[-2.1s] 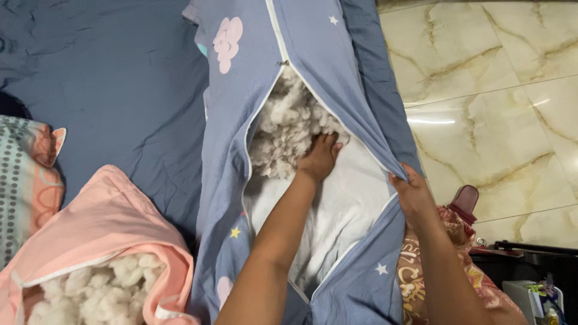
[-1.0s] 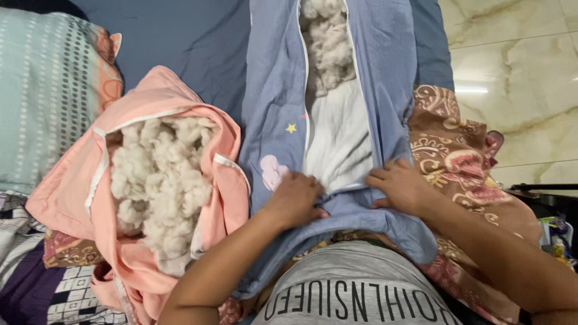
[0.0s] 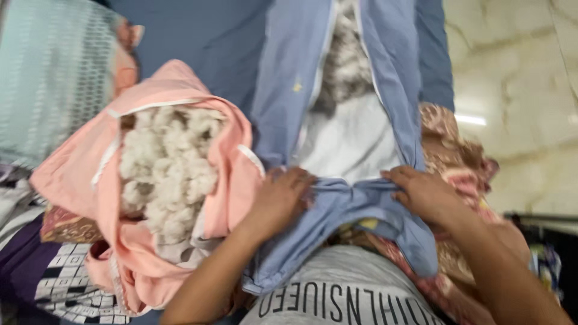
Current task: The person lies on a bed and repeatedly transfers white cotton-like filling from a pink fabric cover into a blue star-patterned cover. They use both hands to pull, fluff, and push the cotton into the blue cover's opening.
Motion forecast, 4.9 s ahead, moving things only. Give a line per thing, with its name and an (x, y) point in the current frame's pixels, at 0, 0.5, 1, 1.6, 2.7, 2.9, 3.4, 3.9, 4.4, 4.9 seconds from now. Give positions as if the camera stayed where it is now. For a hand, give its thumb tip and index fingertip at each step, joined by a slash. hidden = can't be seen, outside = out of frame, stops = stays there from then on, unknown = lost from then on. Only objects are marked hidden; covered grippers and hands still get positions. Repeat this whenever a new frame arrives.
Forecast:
blue star-patterned cover: (343, 122) (345, 101) stops
handful of white cotton filling: hidden (173, 188) (168, 197) (173, 194) (362, 124) (360, 130) (351, 159) (349, 158) (355, 162) (364, 158)
left hand: (308, 203)/(315, 176) (179, 208)/(157, 190) (167, 217)/(148, 192) (153, 201)/(143, 173) (269, 212)/(253, 165) (353, 161)/(325, 116) (327, 151)/(327, 137) (335, 151)/(334, 137) (348, 154)/(342, 138) (363, 172)/(357, 140)
right hand: (394, 196)/(380, 172) (207, 197)/(179, 177) (191, 203)/(154, 187) (198, 212)/(164, 171) (384, 115)/(369, 115) (367, 131)/(357, 124) (381, 162)/(382, 152) (362, 158)/(366, 148) (367, 180)/(367, 153) (374, 155)/(377, 139)

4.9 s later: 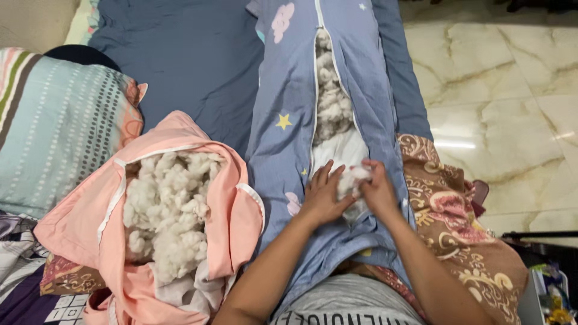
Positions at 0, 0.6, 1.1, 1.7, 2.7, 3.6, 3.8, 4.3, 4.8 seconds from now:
handful of white cotton filling: (351, 183) (343, 186) (336, 189) (337, 190) (346, 180) (334, 190) (342, 190) (339, 186) (329, 186)
left hand: (351, 196)/(343, 166) (332, 174)/(330, 174) (330, 174)/(328, 174) (334, 180)/(334, 177) (337, 181)/(333, 182) (333, 182)/(324, 180) (337, 180)/(327, 184) (332, 178)/(327, 177) (330, 181)/(326, 171)
right hand: (360, 180)/(362, 165) (374, 149)/(373, 145) (349, 182)/(342, 171) (345, 187)/(344, 176) (361, 151)/(358, 151) (335, 176)/(329, 170) (344, 153)/(343, 156) (338, 161)/(337, 161) (336, 175)/(333, 170)

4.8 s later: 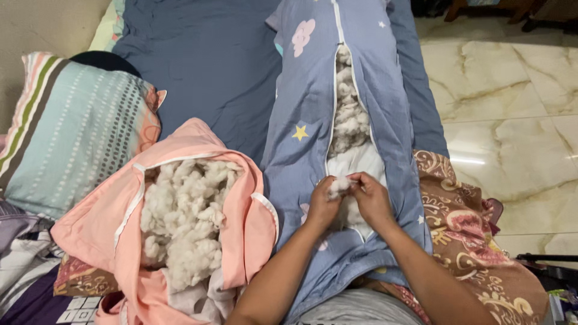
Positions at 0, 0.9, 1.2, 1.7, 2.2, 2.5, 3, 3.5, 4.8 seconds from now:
handful of white cotton filling: (345, 197) (359, 187) (342, 190) (348, 195) (344, 187) (361, 189) (356, 206) (349, 204) (354, 196)
left hand: (346, 192)/(342, 182) (348, 189)/(341, 189) (334, 179)/(343, 174) (339, 186)/(340, 178) (343, 185)/(336, 174) (353, 189)/(345, 166) (352, 200)/(351, 192) (333, 181)/(332, 183) (347, 185)/(344, 180)
right hand: (352, 186)/(349, 181) (374, 161)/(370, 159) (347, 196)/(347, 174) (357, 186)/(351, 176) (353, 191)/(351, 177) (363, 167)/(367, 156) (355, 213)/(358, 188) (366, 201)/(370, 189) (367, 189)/(365, 179)

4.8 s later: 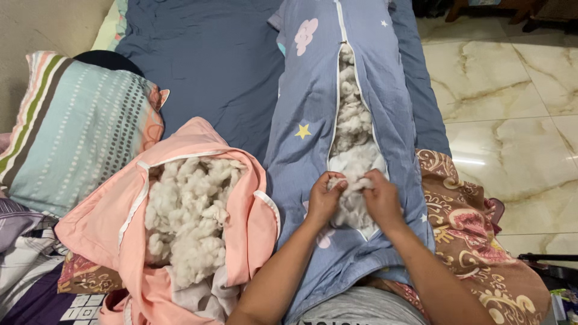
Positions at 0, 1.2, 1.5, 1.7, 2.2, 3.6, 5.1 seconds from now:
handful of white cotton filling: (353, 194) (352, 190) (364, 185) (349, 193) (355, 191) (349, 195) (365, 189)
left hand: (346, 183)/(344, 178) (351, 195)/(349, 185) (354, 193)/(350, 182) (354, 190)/(352, 181) (349, 190)/(341, 180) (352, 187)/(350, 188) (358, 194)/(352, 181)
right hand: (366, 187)/(365, 176) (361, 187)/(351, 176) (390, 174)/(383, 165) (360, 189)/(356, 180) (364, 188)/(363, 165) (352, 198)/(353, 179) (385, 165)/(384, 160)

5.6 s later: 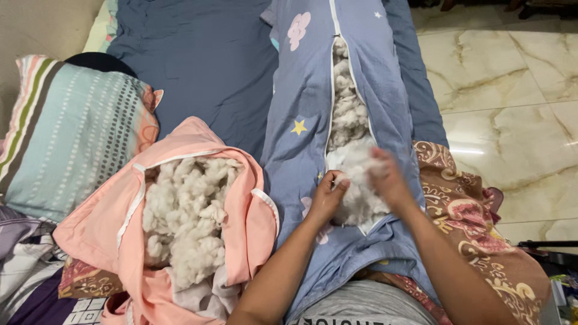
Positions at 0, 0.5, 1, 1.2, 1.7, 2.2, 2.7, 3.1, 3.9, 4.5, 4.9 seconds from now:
handful of white cotton filling: (359, 185) (355, 186) (353, 188) (353, 184) (350, 190) (353, 185) (366, 181) (351, 183) (350, 184) (345, 184) (357, 181)
left hand: (346, 180)/(346, 180) (348, 181)/(346, 184) (351, 184)/(349, 182) (348, 182)/(347, 179) (348, 186)/(347, 179) (350, 189)/(339, 181) (355, 192)/(349, 188) (353, 187)/(350, 183) (347, 185)/(346, 183) (339, 183)/(342, 172) (338, 178)/(340, 180)
right hand: (368, 174)/(375, 152) (367, 164)/(367, 159) (359, 174)/(359, 171) (364, 158)/(363, 157) (358, 179)/(357, 174) (357, 190)/(362, 173) (377, 164)/(375, 162) (357, 173)/(361, 179) (361, 187)/(354, 179) (337, 202)/(345, 184) (360, 178)/(365, 162)

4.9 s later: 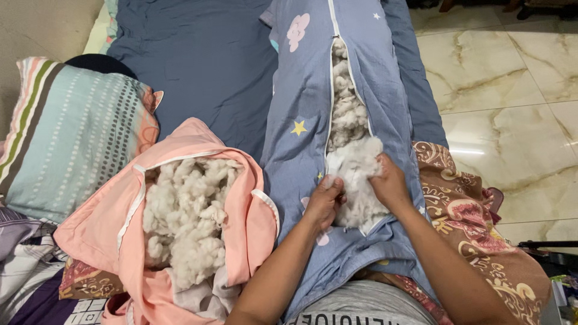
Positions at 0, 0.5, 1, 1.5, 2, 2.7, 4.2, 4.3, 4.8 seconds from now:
handful of white cotton filling: (359, 181) (354, 183) (345, 179) (352, 183) (360, 178) (345, 191) (352, 185) (347, 187) (360, 185)
left hand: (340, 178)/(342, 180) (346, 178)/(349, 183) (328, 168)/(340, 171) (337, 172)/(343, 172) (348, 205)/(354, 189) (340, 176)/(332, 164) (331, 179)/(341, 176) (340, 182)/(352, 179) (355, 188)/(350, 192)
right hand: (363, 178)/(367, 162) (357, 183)/(356, 168) (343, 194)/(347, 165) (352, 173)/(346, 160) (374, 156)/(358, 138) (350, 201)/(345, 181) (363, 195)/(363, 179) (348, 201)/(352, 182) (369, 167)/(368, 167)

